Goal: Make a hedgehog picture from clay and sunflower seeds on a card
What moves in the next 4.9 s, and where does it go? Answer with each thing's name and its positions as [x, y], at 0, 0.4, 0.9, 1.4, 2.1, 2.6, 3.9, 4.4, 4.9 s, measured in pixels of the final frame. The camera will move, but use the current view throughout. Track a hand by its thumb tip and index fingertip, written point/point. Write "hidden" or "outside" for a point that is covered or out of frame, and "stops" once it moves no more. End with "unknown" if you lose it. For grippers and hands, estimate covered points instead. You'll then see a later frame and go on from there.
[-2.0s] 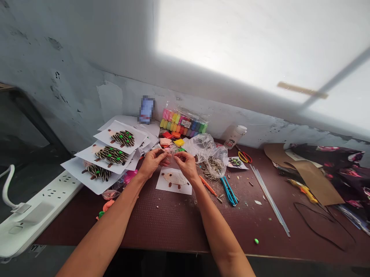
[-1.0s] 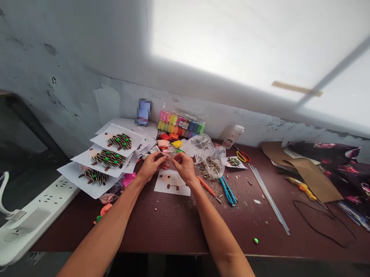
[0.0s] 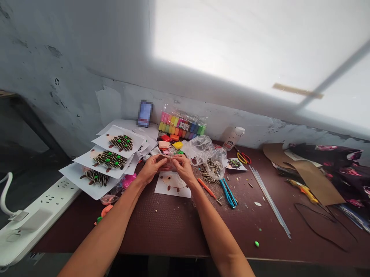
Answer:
small clear plastic packet: [169, 162] [167, 162] [166, 160] [160, 158] [156, 155] stops
left hand: [170, 159]/[169, 158] [171, 160]/[170, 160] [170, 158]/[166, 159] [165, 156]/[162, 155] [162, 166]/[166, 167] [164, 166]/[168, 166] [167, 171]/[171, 170] [171, 169]/[173, 170] [165, 170]/[169, 171]
right hand: [170, 159]/[169, 161] [168, 159]/[167, 160] [168, 161]/[173, 162] [183, 158]/[180, 160] [190, 168]/[189, 168] [182, 169]/[177, 167] [176, 169]/[172, 168] [174, 169]/[171, 169] [175, 171]/[172, 172]

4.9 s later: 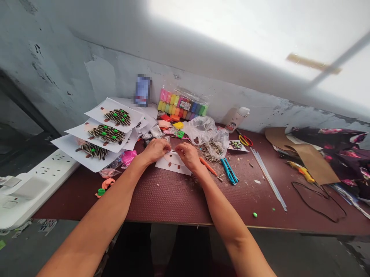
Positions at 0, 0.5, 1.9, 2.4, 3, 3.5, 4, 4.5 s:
small clear plastic packet: [156, 133] [156, 133] [156, 133] [156, 133] [156, 133] [156, 133] [156, 130] [167, 124]
left hand: [166, 149]/[170, 151] [166, 149]/[170, 151] [163, 149]/[171, 151] [163, 149]/[172, 150] [165, 147]/[171, 148] [158, 142]/[162, 136] [157, 142]/[162, 141] [157, 138]/[163, 136]
right hand: [177, 150]/[174, 151] [177, 150]/[172, 152] [179, 148]/[174, 148] [173, 150]/[171, 150] [185, 146]/[182, 146] [185, 146]/[183, 146] [169, 136]/[167, 137] [172, 128]/[170, 129]

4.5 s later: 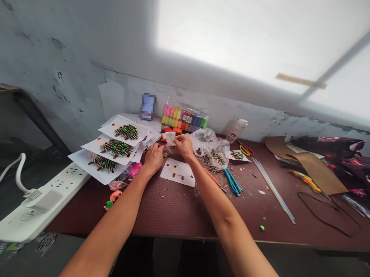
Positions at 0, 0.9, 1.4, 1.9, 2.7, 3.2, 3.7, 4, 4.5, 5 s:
small clear plastic packet: [171, 138] [177, 153] [177, 154] [175, 155] [175, 155] [175, 155] [177, 155] [176, 157] [161, 145] [152, 151]
left hand: [161, 150]/[166, 148] [182, 153]/[178, 151] [180, 154]/[178, 150] [182, 154]/[177, 153] [184, 155]/[177, 156] [183, 152]/[177, 154] [182, 155]/[181, 155] [182, 154]/[180, 155] [161, 149]/[164, 140] [171, 157]/[173, 159]
right hand: [175, 141]/[173, 141] [181, 154]/[182, 157] [182, 155]/[182, 155] [178, 158]/[177, 156] [179, 157]/[177, 158] [180, 158]/[179, 159] [178, 159]/[176, 160] [179, 158]/[179, 160] [187, 156]/[184, 157] [181, 162]/[179, 160]

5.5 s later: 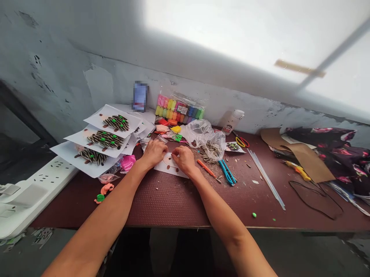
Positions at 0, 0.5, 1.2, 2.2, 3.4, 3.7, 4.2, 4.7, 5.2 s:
right hand: [173, 154]/[172, 155] [178, 155]/[172, 153] [179, 155]/[171, 153] [179, 157]/[170, 156] [178, 158]/[170, 156] [177, 158]/[170, 154] [181, 156]/[173, 155] [180, 157]/[172, 154] [191, 149]/[188, 149]

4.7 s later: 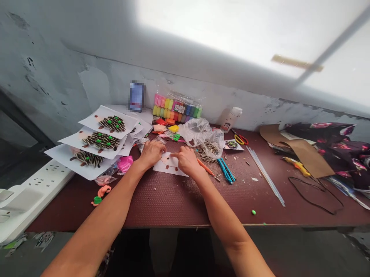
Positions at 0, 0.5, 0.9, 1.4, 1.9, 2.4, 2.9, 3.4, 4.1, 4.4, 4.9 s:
sunflower seed: hidden hidden hidden hidden hidden hidden hidden hidden hidden [182, 145] [176, 152]
right hand: [179, 156]/[170, 153] [189, 148]/[187, 148] [184, 147]/[182, 146] [175, 152]/[171, 152] [173, 153]/[169, 153] [173, 153]/[169, 154] [172, 153]/[168, 155] [183, 148]/[178, 147] [186, 141]/[186, 142] [184, 146]/[180, 145] [178, 152]/[174, 152]

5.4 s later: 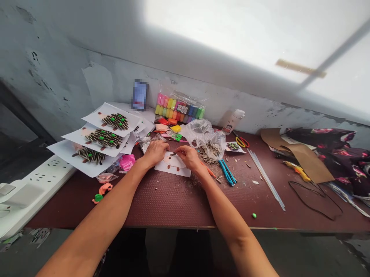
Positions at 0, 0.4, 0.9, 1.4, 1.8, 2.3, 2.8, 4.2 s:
right hand: [178, 153]/[173, 152] [177, 153]/[172, 152] [177, 153]/[172, 153] [178, 152]/[173, 152] [184, 150]/[178, 148] [172, 140]/[170, 140] [175, 138]/[173, 138] [176, 155]/[173, 156]

